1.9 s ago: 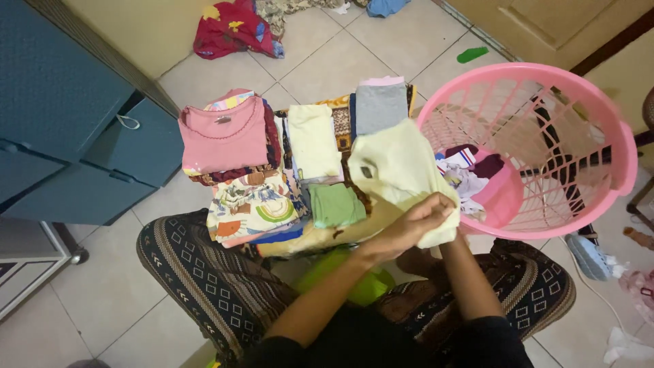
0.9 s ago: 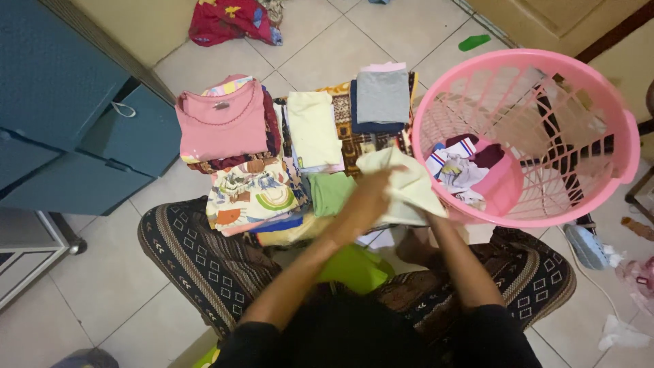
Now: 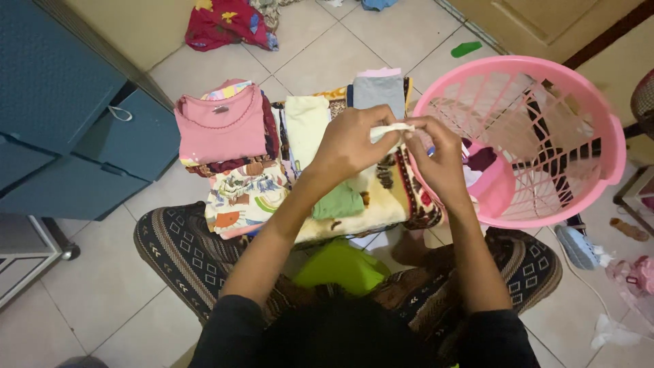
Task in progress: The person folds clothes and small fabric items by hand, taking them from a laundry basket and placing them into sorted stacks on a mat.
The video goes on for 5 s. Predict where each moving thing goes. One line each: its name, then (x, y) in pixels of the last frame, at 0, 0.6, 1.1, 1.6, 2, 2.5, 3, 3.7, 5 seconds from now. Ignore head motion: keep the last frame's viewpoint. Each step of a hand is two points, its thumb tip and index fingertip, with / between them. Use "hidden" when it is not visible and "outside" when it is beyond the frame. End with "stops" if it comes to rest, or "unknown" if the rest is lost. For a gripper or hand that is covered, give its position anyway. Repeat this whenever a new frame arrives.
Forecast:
pale yellow tank top: (382, 135) (365, 156) (378, 146) (367, 165) (381, 186) (393, 135) (388, 168) (371, 197) (392, 164)
left hand: (397, 135)/(392, 128) (335, 141)/(326, 137) (301, 87)/(283, 79) (277, 175)/(287, 173) (326, 134)/(309, 125) (319, 103)/(321, 107) (319, 84)/(316, 90) (302, 227)/(310, 205) (330, 136)/(337, 132)
right hand: (404, 144)/(401, 124) (447, 132)/(452, 135) (476, 140)/(481, 133) (475, 231)/(475, 216) (463, 181)/(474, 178) (476, 169)/(491, 159) (450, 197)/(461, 190) (438, 262)/(435, 250) (458, 174)/(468, 151)

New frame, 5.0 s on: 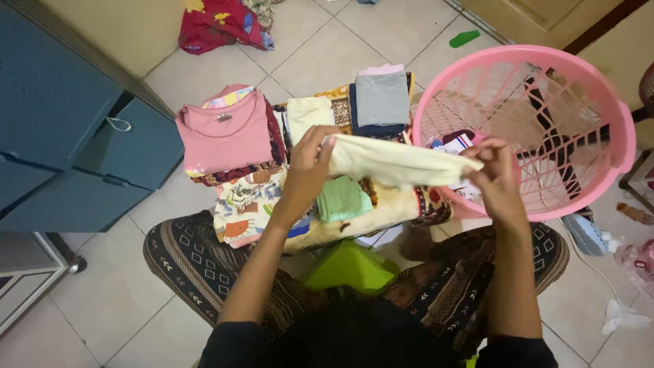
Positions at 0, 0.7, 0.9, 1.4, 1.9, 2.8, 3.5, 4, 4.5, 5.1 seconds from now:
pale yellow tank top: (396, 164) (373, 153) (367, 180) (362, 160) (325, 121) (309, 121) (313, 134) stops
plain white tank top: (465, 187) (465, 187) (465, 187) (465, 187) (465, 187) (465, 187) (455, 158) (474, 94) (394, 154) (399, 125)
left hand: (333, 138)/(339, 134) (380, 159)/(384, 135) (361, 153)/(346, 115) (353, 143)/(354, 134) (286, 142)/(282, 124) (338, 119)/(316, 99) (414, 151)/(427, 133) (430, 155)/(424, 125) (398, 127)/(409, 107) (337, 102)/(342, 84)
right hand: (464, 169)/(472, 146) (382, 169)/(385, 141) (392, 162)/(389, 141) (377, 167)/(380, 141) (338, 111)/(337, 103) (441, 120)/(435, 118) (455, 155)/(458, 157) (510, 95)/(497, 103) (407, 137)/(403, 109) (489, 107)/(469, 91)

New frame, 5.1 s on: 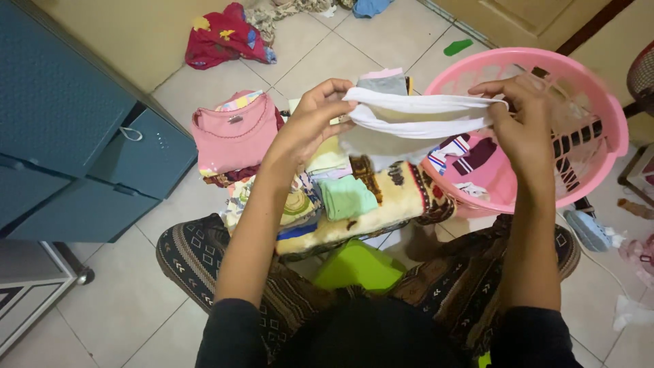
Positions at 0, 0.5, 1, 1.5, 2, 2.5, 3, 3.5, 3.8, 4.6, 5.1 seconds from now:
plain white tank top: (414, 121) (421, 132) (390, 189) (382, 166) (406, 170) (371, 138) (350, 157) (311, 126) (320, 130) stops
white tank top with red trim: (471, 190) (471, 190) (471, 190) (471, 190) (471, 190) (471, 190) (471, 190) (471, 190) (471, 190) (454, 184) (476, 110)
left hand: (350, 104)/(354, 87) (336, 120)/(341, 100) (340, 184)/(347, 184) (356, 195)/(363, 185) (356, 148)/(354, 147) (381, 148)/(381, 152) (358, 175)/(346, 160) (323, 152)/(298, 134) (365, 135)/(352, 112) (420, 163)/(426, 151) (423, 163)/(428, 148)
right hand: (495, 107)/(475, 92) (516, 135)/(516, 115) (443, 209)/(441, 197) (403, 208)/(407, 186) (452, 153)/(455, 152) (380, 161)/(390, 140) (367, 135)/(367, 126) (308, 142)/(305, 119) (351, 119)/(348, 108) (449, 193)/(457, 184) (478, 125)/(478, 133)

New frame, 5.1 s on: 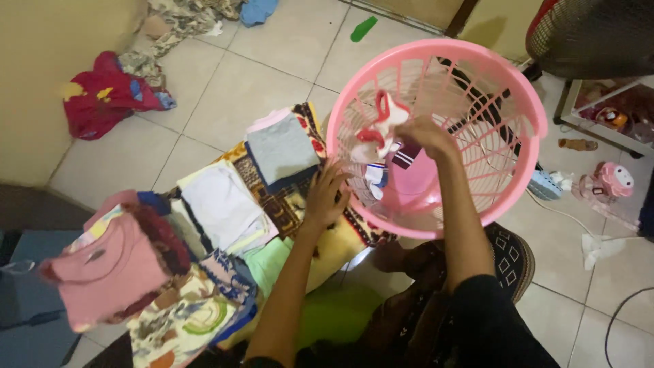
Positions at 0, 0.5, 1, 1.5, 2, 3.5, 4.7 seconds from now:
white tank top with red trim: (382, 125) (333, 179) (281, 242) (279, 239) (295, 226) (308, 258) (314, 271)
left hand: (349, 192)/(349, 175) (330, 207)/(319, 188) (280, 233)/(293, 226) (266, 226)/(278, 223) (328, 241)/(332, 231) (254, 240)/(237, 237) (251, 330)/(250, 311)
right hand: (394, 131)/(398, 138) (380, 146)/(355, 129) (287, 249)/(288, 229) (303, 227)/(301, 222) (293, 237)/(290, 228) (370, 198)/(358, 180) (404, 312)/(393, 297)

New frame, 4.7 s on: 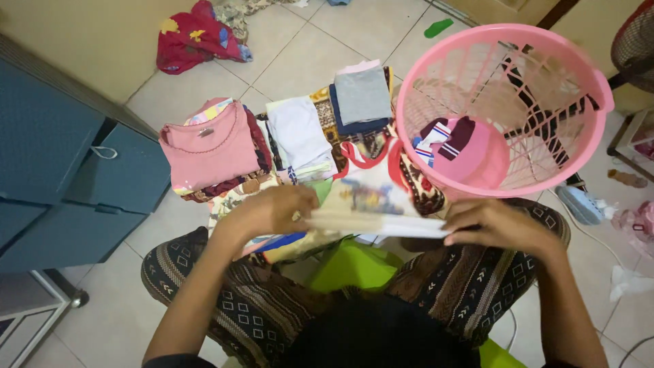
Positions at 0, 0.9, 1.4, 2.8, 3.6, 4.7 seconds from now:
white tank top with red trim: (373, 194) (368, 172) (385, 176) (284, 114) (288, 144) (288, 144)
left hand: (310, 228)/(311, 214) (348, 207)/(330, 185) (322, 169)/(321, 163) (297, 142)/(276, 109) (417, 127)/(421, 113) (402, 135)/(409, 131)
right hand: (450, 246)/(440, 234) (389, 213)/(388, 198) (443, 161)/(436, 158) (292, 121)/(296, 93) (445, 142)/(447, 138) (435, 123)/(437, 119)

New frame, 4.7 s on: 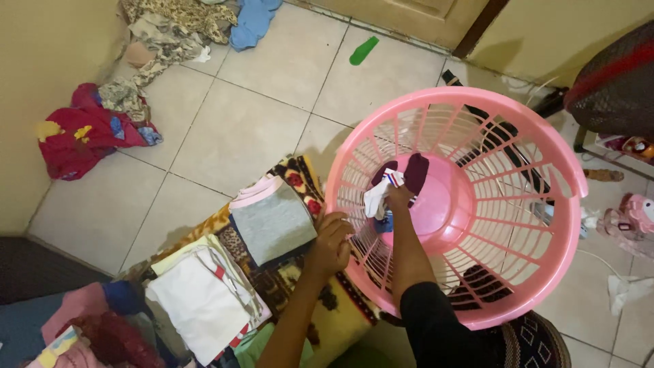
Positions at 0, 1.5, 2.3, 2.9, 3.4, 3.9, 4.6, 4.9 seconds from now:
white socks with red and blue stripes: (381, 192) (317, 317) (306, 328) (298, 305) stops
bunch of maroon and blue socks: (411, 175) (411, 175) (411, 175) (411, 175) (411, 175) (399, 190) (404, 182) (448, 179)
pink laundry basket: (453, 204) (452, 210) (452, 210) (452, 210) (452, 210) (467, 219) (458, 219) (438, 193)
left hand: (343, 239)/(350, 233) (288, 312)/(303, 320) (297, 350)/(302, 331) (287, 304)/(287, 290) (355, 238)/(366, 227) (349, 252)/(357, 241) (375, 295)/(381, 274) (360, 239)/(361, 235)
right hand: (386, 175)/(387, 170) (315, 344)/(297, 315) (315, 366)/(282, 328) (308, 288)/(305, 266) (395, 211)/(392, 202) (385, 218)/(386, 196) (409, 189)/(401, 182) (475, 214)/(456, 194)

